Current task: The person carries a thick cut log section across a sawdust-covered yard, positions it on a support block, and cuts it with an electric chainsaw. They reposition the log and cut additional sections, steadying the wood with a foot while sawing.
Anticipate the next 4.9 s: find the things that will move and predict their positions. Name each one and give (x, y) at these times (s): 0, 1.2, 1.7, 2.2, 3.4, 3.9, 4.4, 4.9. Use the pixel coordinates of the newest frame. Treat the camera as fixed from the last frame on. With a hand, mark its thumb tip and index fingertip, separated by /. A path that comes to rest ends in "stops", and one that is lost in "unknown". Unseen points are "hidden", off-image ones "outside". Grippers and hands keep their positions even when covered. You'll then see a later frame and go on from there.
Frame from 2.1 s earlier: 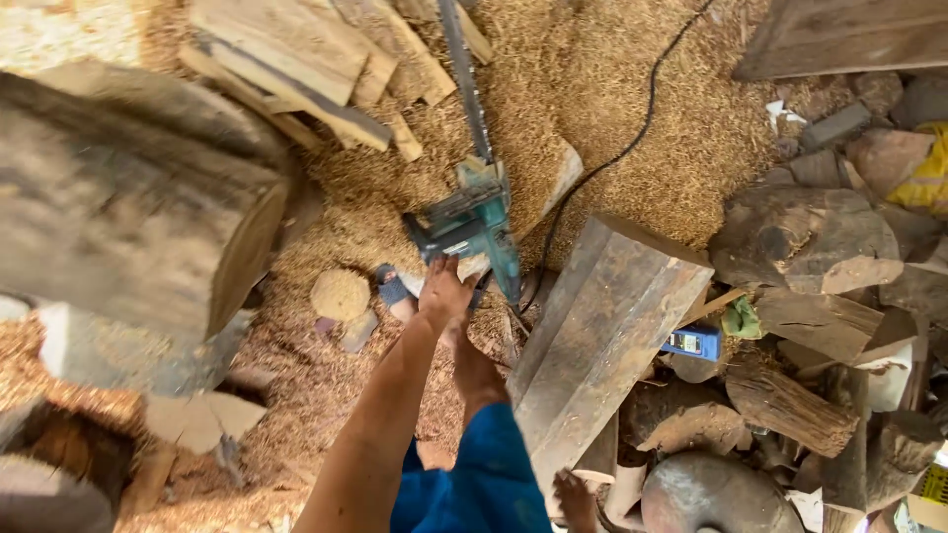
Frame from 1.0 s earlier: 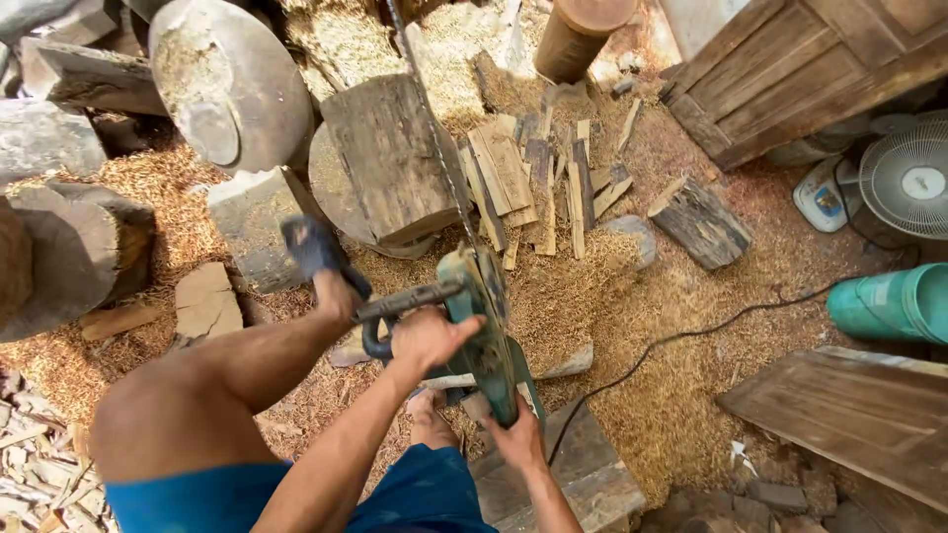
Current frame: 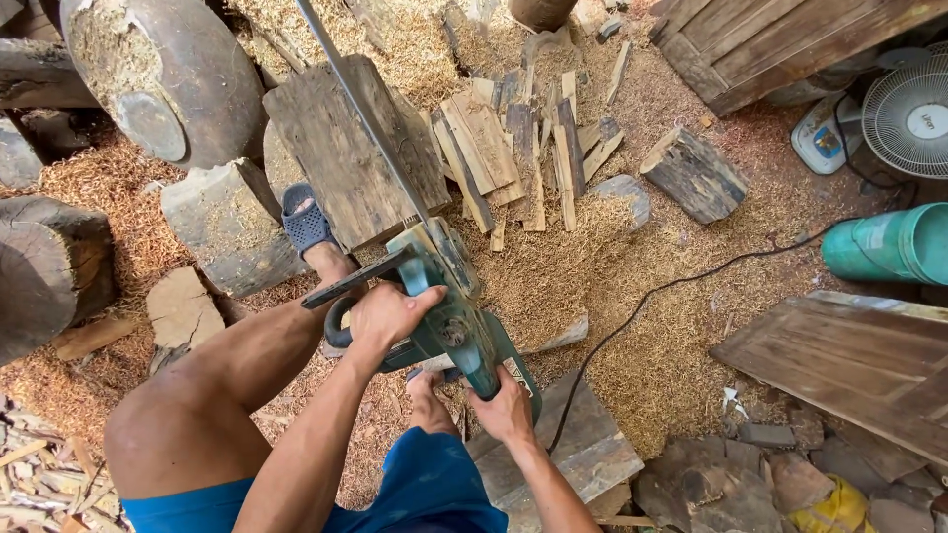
left hand: (443, 293)/(401, 319) (439, 283)/(402, 301) (435, 279)/(398, 290) (436, 274)/(399, 290) (434, 262)/(399, 281) (435, 257)/(405, 282) (432, 253)/(409, 282) (440, 252)/(416, 285)
right hand: (469, 389)/(486, 376) (468, 398)/(485, 384) (463, 402)/(482, 387) stops

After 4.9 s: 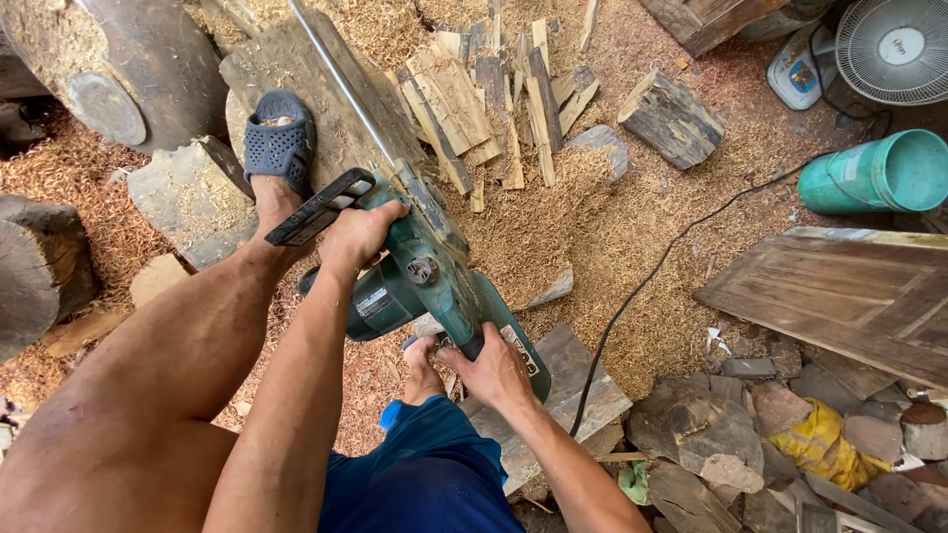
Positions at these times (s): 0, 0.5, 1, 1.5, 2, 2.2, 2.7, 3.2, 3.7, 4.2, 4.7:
teal electric chainsaw: (416, 252) (428, 261) (437, 267) (429, 262) (425, 261) (424, 260) (420, 260) (417, 256) (416, 254) (416, 255) (423, 259)
left hand: (403, 206)/(383, 243) (413, 221)/(385, 242) (426, 237)/(409, 252) (416, 223)/(385, 246) (412, 220)/(391, 249) (410, 217)/(391, 248) (407, 217)/(393, 249) (406, 214)/(393, 246) (403, 210)/(392, 241) (404, 212)/(393, 240) (412, 218)/(400, 247)
right hand: (439, 355)/(472, 337) (464, 348)/(480, 331) (477, 343)/(477, 326) (470, 350)/(476, 334) (459, 352)/(473, 335) (459, 352)/(475, 337) (450, 357)/(471, 339) stops

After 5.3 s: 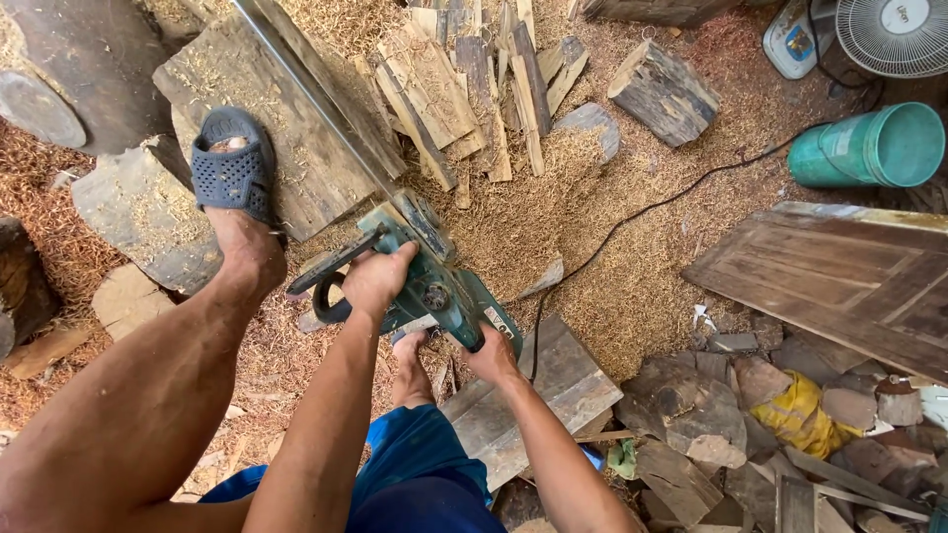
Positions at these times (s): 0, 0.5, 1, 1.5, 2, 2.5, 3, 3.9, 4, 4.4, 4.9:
right hand: (465, 348)/(469, 334) (465, 362)/(475, 347) (460, 369)/(474, 353) (450, 375)/(471, 359) (446, 378)/(467, 359) (451, 364)/(467, 348) (456, 346)/(458, 328) (449, 373)/(458, 356) (449, 373)/(458, 354) (448, 375)/(460, 356) (448, 365)/(460, 351)

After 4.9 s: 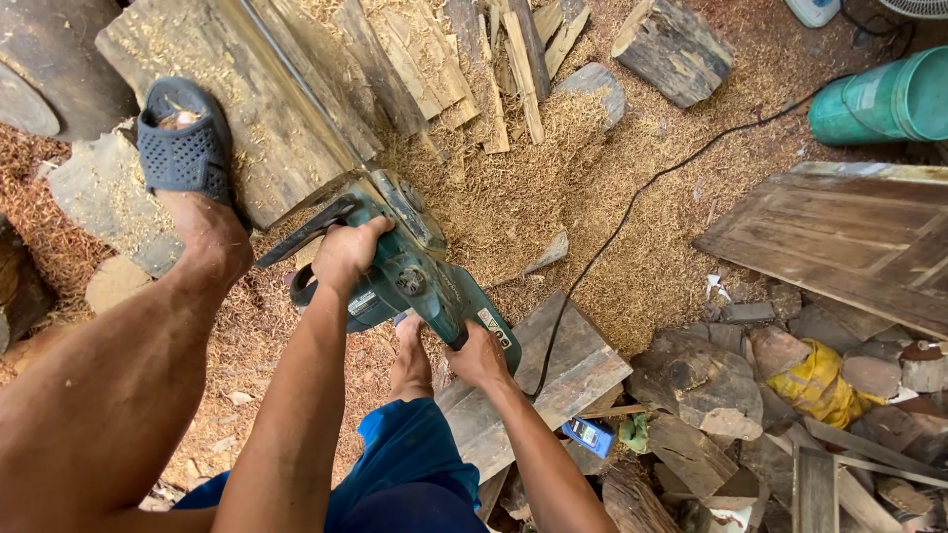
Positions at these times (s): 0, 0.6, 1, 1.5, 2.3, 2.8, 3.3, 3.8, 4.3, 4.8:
teal electric chainsaw: (403, 261) (407, 258) (411, 257) (422, 265) (480, 236) (443, 224) stops
thick log section with gray bark: (237, 96) (237, 96) (237, 96) (237, 96) (237, 96) (237, 96) (148, 67) (156, 161) (119, 159) (114, 150)
left hand: (390, 222)/(372, 247) (392, 220)/(371, 243) (398, 217)/(378, 244) (414, 246)/(389, 270) (487, 222)/(469, 248) (425, 217)/(409, 215) (212, 127)/(156, 163) (144, 241)/(180, 222) (107, 197)/(143, 189) (58, 162)/(143, 156)
right hand: (448, 349)/(460, 334) (443, 335)/(455, 319) (448, 342)/(459, 329) (457, 340)/(470, 312) (495, 459)/(519, 447) (489, 376)/(502, 365) (283, 164)/(312, 115) (232, 285)/(239, 266) (261, 211)/(309, 152) (213, 133)/(284, 104)

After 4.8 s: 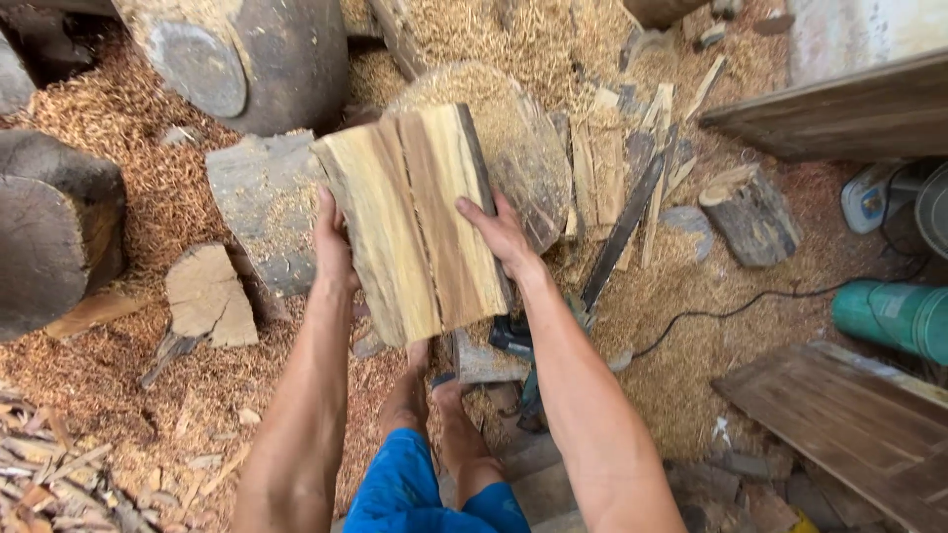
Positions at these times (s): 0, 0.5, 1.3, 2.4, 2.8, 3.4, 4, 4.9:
thick log section with gray bark: (412, 222) (481, 225) (484, 254) (461, 291) (511, 239) (508, 218) (500, 215) (566, 198)
left hand: (320, 194)/(358, 195) (344, 176)/(402, 148) (409, 223)/(428, 204) (384, 233)/(401, 225) (439, 181)/(443, 154) (450, 184)/(434, 140) (434, 171)/(429, 139) (468, 141)/(464, 134)
right hand: (457, 213)/(499, 195) (614, 237)/(565, 200) (555, 275)/(541, 241) (529, 302)/(512, 297) (606, 223)/(557, 195) (580, 222)/(573, 192) (576, 231)/(576, 206) (665, 215)/(644, 196)

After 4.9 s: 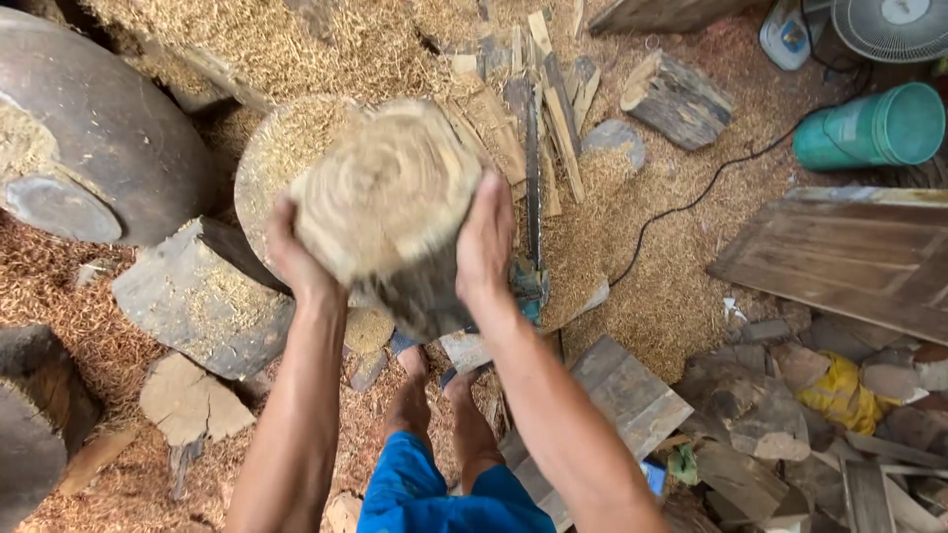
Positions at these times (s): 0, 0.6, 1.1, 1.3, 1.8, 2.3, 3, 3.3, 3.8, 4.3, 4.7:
teal electric chainsaw: (526, 287) (526, 287) (526, 287) (526, 287) (526, 287) (526, 287) (540, 303) (553, 343) (540, 314) (533, 304) (530, 304)
thick log section with gray bark: (393, 207) (416, 155) (436, 164) (427, 175) stops
left hand: (278, 196)/(291, 180) (418, 199)/(359, 191) (418, 218)/(357, 226) (452, 299)/(383, 295) (544, 364)/(509, 338) (544, 345)/(512, 342) (550, 323)/(538, 336) (589, 352)/(554, 374) (587, 333)/(540, 355) (575, 321)/(526, 345) (573, 314)/(521, 334)
right hand: (498, 174)/(488, 154) (460, 212)/(501, 183) (548, 277)/(539, 258) (526, 402)/(521, 413) (566, 425)/(561, 417) (555, 448)/(551, 444) (537, 463)/(565, 442) (575, 438)/(588, 413) (560, 392)/(563, 378) (554, 384)/(556, 367) (559, 386)/(559, 371)

